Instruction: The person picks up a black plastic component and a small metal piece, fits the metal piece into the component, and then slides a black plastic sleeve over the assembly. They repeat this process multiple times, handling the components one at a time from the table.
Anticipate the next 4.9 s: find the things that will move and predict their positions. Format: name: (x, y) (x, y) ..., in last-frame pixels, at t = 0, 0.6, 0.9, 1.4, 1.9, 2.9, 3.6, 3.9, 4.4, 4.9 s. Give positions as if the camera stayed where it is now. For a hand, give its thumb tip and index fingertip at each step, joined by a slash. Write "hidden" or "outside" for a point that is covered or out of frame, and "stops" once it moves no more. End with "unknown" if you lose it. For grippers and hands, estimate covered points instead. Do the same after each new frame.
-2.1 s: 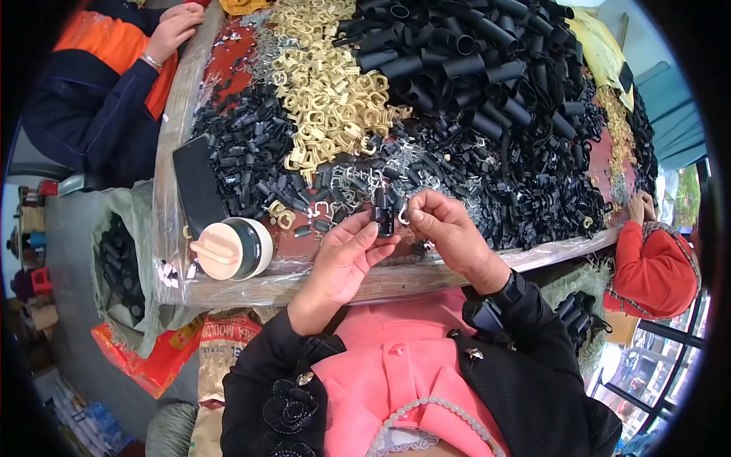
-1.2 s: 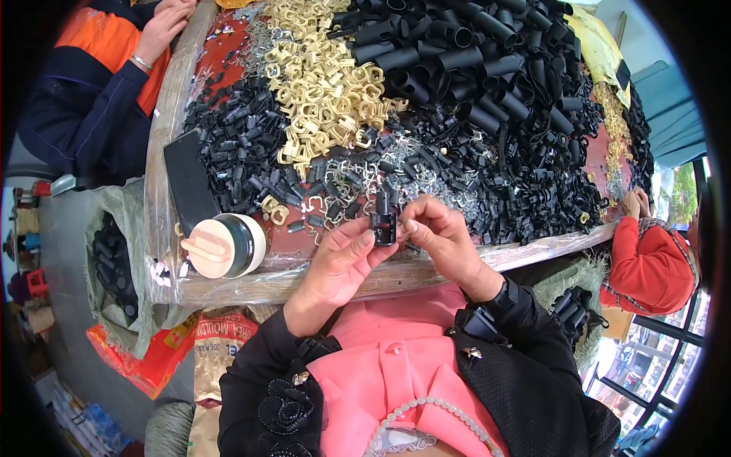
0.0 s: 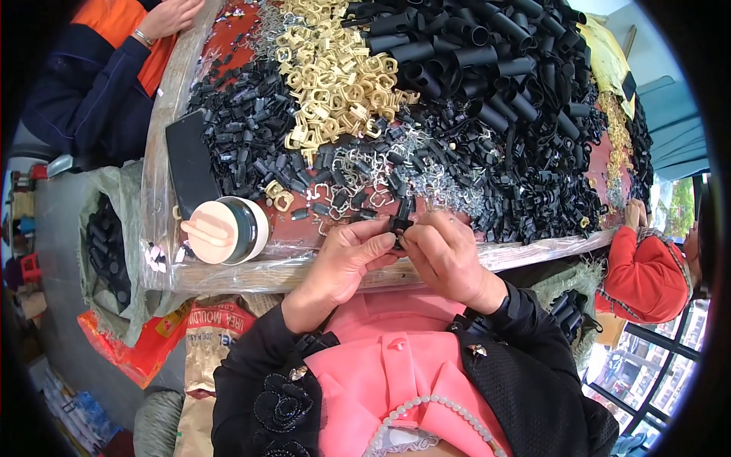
black plastic latch component: (401, 225) (387, 217) (382, 222) (377, 206) (402, 214) (380, 205) (390, 186) (396, 207) (393, 211) (392, 211)
gold plastic ring piece: hidden hidden hidden (397, 158) (404, 220) (382, 211) (385, 193) (388, 200) (392, 211) (390, 216)
left hand: (388, 234)/(397, 223) (376, 233)/(388, 221) (369, 229)/(379, 217) (368, 215)/(375, 204) (389, 220)/(394, 211) (375, 211)/(382, 207) (384, 198)/(391, 190) (378, 205)/(391, 203) (380, 213)/(393, 207) (382, 220)/(388, 212)
right hand: (412, 242)/(414, 239) (394, 233)/(403, 226) (374, 142)/(392, 142) (403, 158)/(404, 160) (411, 218)/(412, 217) (424, 156)/(421, 149) (400, 200)/(402, 178) (397, 218)/(401, 195) (394, 228)/(396, 200) (403, 228)/(408, 215)

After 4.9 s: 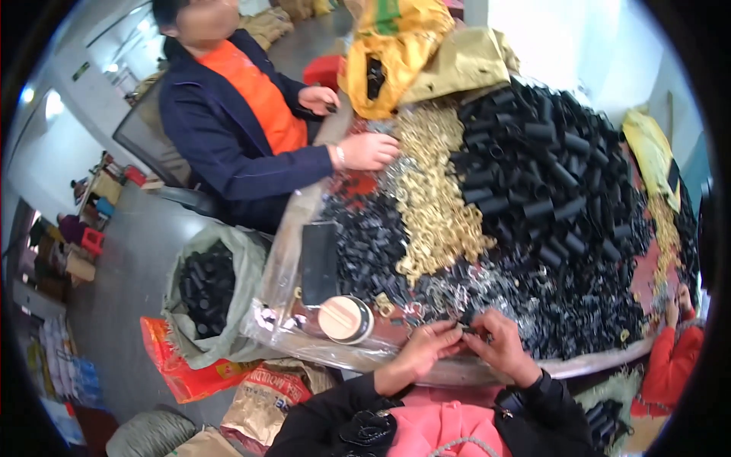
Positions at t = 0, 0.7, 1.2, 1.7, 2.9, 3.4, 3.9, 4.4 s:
black plastic latch component: (465, 324) (466, 323) (470, 322) (468, 329) hidden (475, 318) (481, 326) (475, 330)
black plastic sleeve: hidden hidden hidden hidden (525, 263) (541, 305) (503, 345) (480, 354)
left hand: (456, 330)/(462, 326) (456, 321)/(467, 320) (456, 319)/(462, 326) (453, 324)/(463, 324) (440, 313)/(444, 305) (459, 318)/(467, 311) (469, 324)/(476, 317) (468, 325)/(473, 317)
right hand: (471, 337)/(476, 328) (464, 328)/(471, 319) (462, 331)/(472, 315) (550, 270)/(553, 257) (533, 288)/(540, 264) (557, 288)/(539, 286) (494, 343)/(497, 318) (474, 346)/(476, 313)

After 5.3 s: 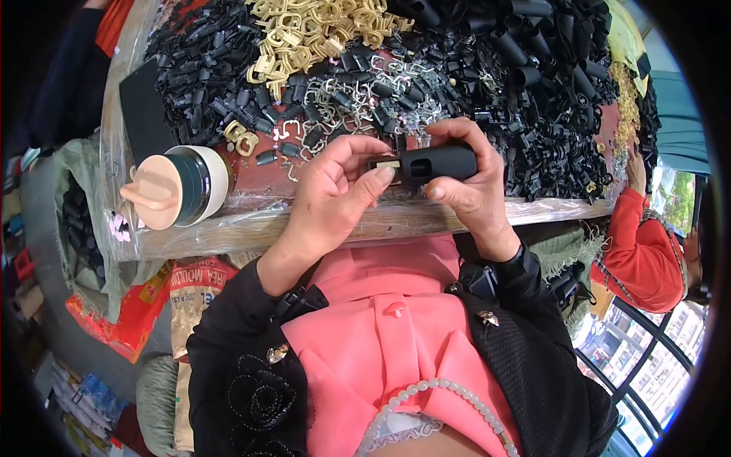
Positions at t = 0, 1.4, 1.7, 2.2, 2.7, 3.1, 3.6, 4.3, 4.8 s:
black plastic sleeve: (439, 163) (420, 171) (411, 176) (403, 193) (417, 156) hidden hidden hidden hidden
left hand: (389, 169)/(387, 149) (393, 164)/(393, 137) (395, 165)/(404, 145) (407, 144)/(423, 114) (411, 154)/(419, 125) (420, 178)/(433, 151) (450, 182)/(456, 168) (388, 141)/(388, 119) (442, 142)/(439, 118)
right hand: (420, 199)/(432, 133) (412, 222)/(394, 155) (388, 203)/(387, 156) (388, 229)/(380, 177) (396, 188)/(410, 114) (399, 215)/(427, 147) (566, 301)/(577, 303) (492, 85)/(498, 73) (498, 129)/(506, 113)

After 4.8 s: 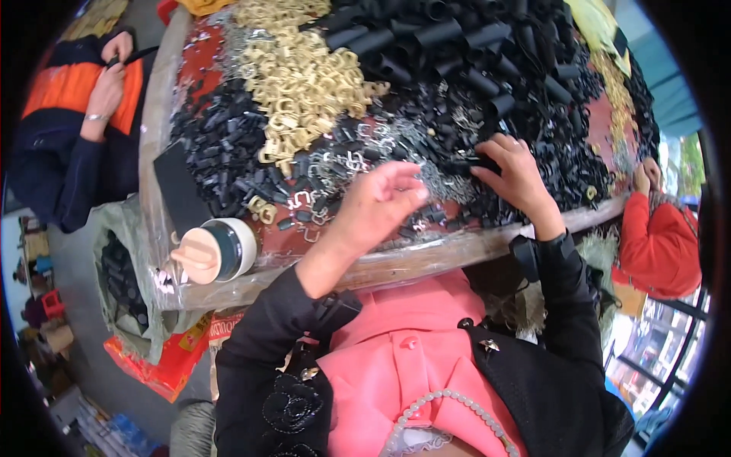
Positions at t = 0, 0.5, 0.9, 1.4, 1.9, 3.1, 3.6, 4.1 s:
black plastic latch component: (484, 163) (382, 183) (311, 201) (345, 219) (374, 199) (369, 210) (366, 211) (392, 212)
left hand: (423, 192)/(421, 169) (387, 199)/(392, 184) (320, 217)/(320, 202) (369, 220)/(367, 210) (392, 202)/(385, 192) (381, 221)/(378, 223) (386, 209)/(384, 202) (411, 205)/(404, 203)
right hand: (482, 163)/(486, 147) (405, 195)/(401, 188) (406, 212)/(403, 203) (396, 202)/(401, 202) (399, 197)/(400, 202) (402, 236)/(395, 224) (403, 204)/(401, 223) (417, 204)/(413, 219)

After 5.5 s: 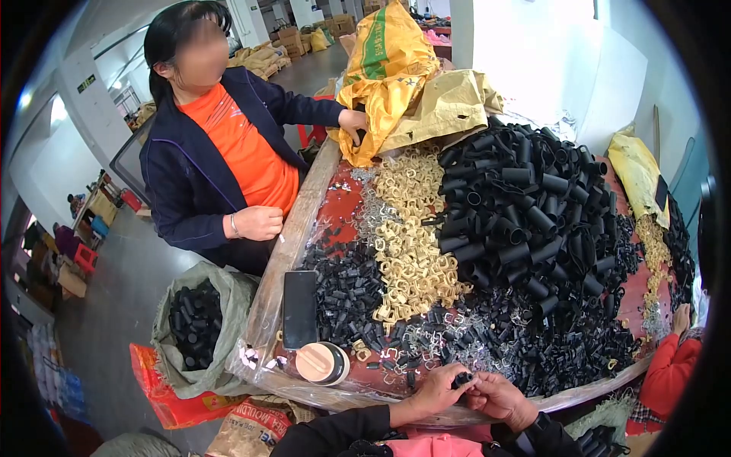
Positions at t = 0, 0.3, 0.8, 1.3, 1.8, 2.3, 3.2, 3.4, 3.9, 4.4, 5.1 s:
black plastic latch component: (461, 380) (456, 369) (456, 373) (448, 375) (443, 377) (450, 388) (421, 376) (419, 375) (429, 372) (438, 375) (435, 375)
left hand: (474, 378)/(469, 375) (468, 368)/(463, 364) (470, 374)/(469, 369) (461, 375)/(459, 373) (439, 373)/(449, 370) (440, 385)/(453, 382) (410, 379)/(423, 374) (407, 378)/(420, 373) (416, 375)/(430, 369) (425, 377)/(441, 368) (423, 380)/(438, 373)
right hand: (476, 377)/(473, 385) (479, 374)/(477, 379) (478, 370)/(473, 377) (467, 377)/(463, 381) (457, 385)/(460, 384) (454, 397)/(454, 391) (444, 368)/(444, 364) (443, 368)/(442, 360) (451, 363)/(450, 366) (458, 371)/(455, 372) (454, 377)/(456, 382)

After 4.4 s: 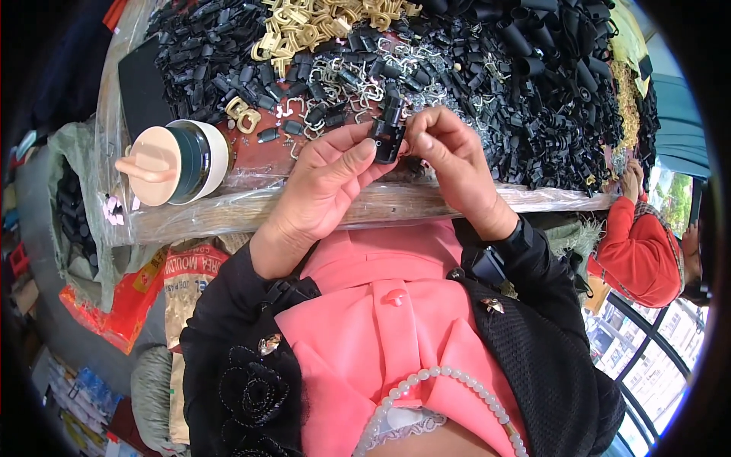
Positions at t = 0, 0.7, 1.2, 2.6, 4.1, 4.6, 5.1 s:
black plastic latch component: (387, 135) (379, 137) (381, 144) (391, 155) (387, 123) (405, 158) (402, 141)
left hand: (365, 140)/(389, 125) (361, 147)/(383, 133) (361, 151)/(387, 134) (373, 165)/(387, 149) (368, 131)/(384, 121) (386, 163)/(402, 146) (389, 150)/(409, 138)
right hand: (420, 130)/(414, 132) (417, 139)/(419, 149) (409, 150)/(411, 155) (398, 167)/(404, 164) (405, 153)/(406, 147) (419, 185)/(394, 155) (435, 143)/(423, 132)

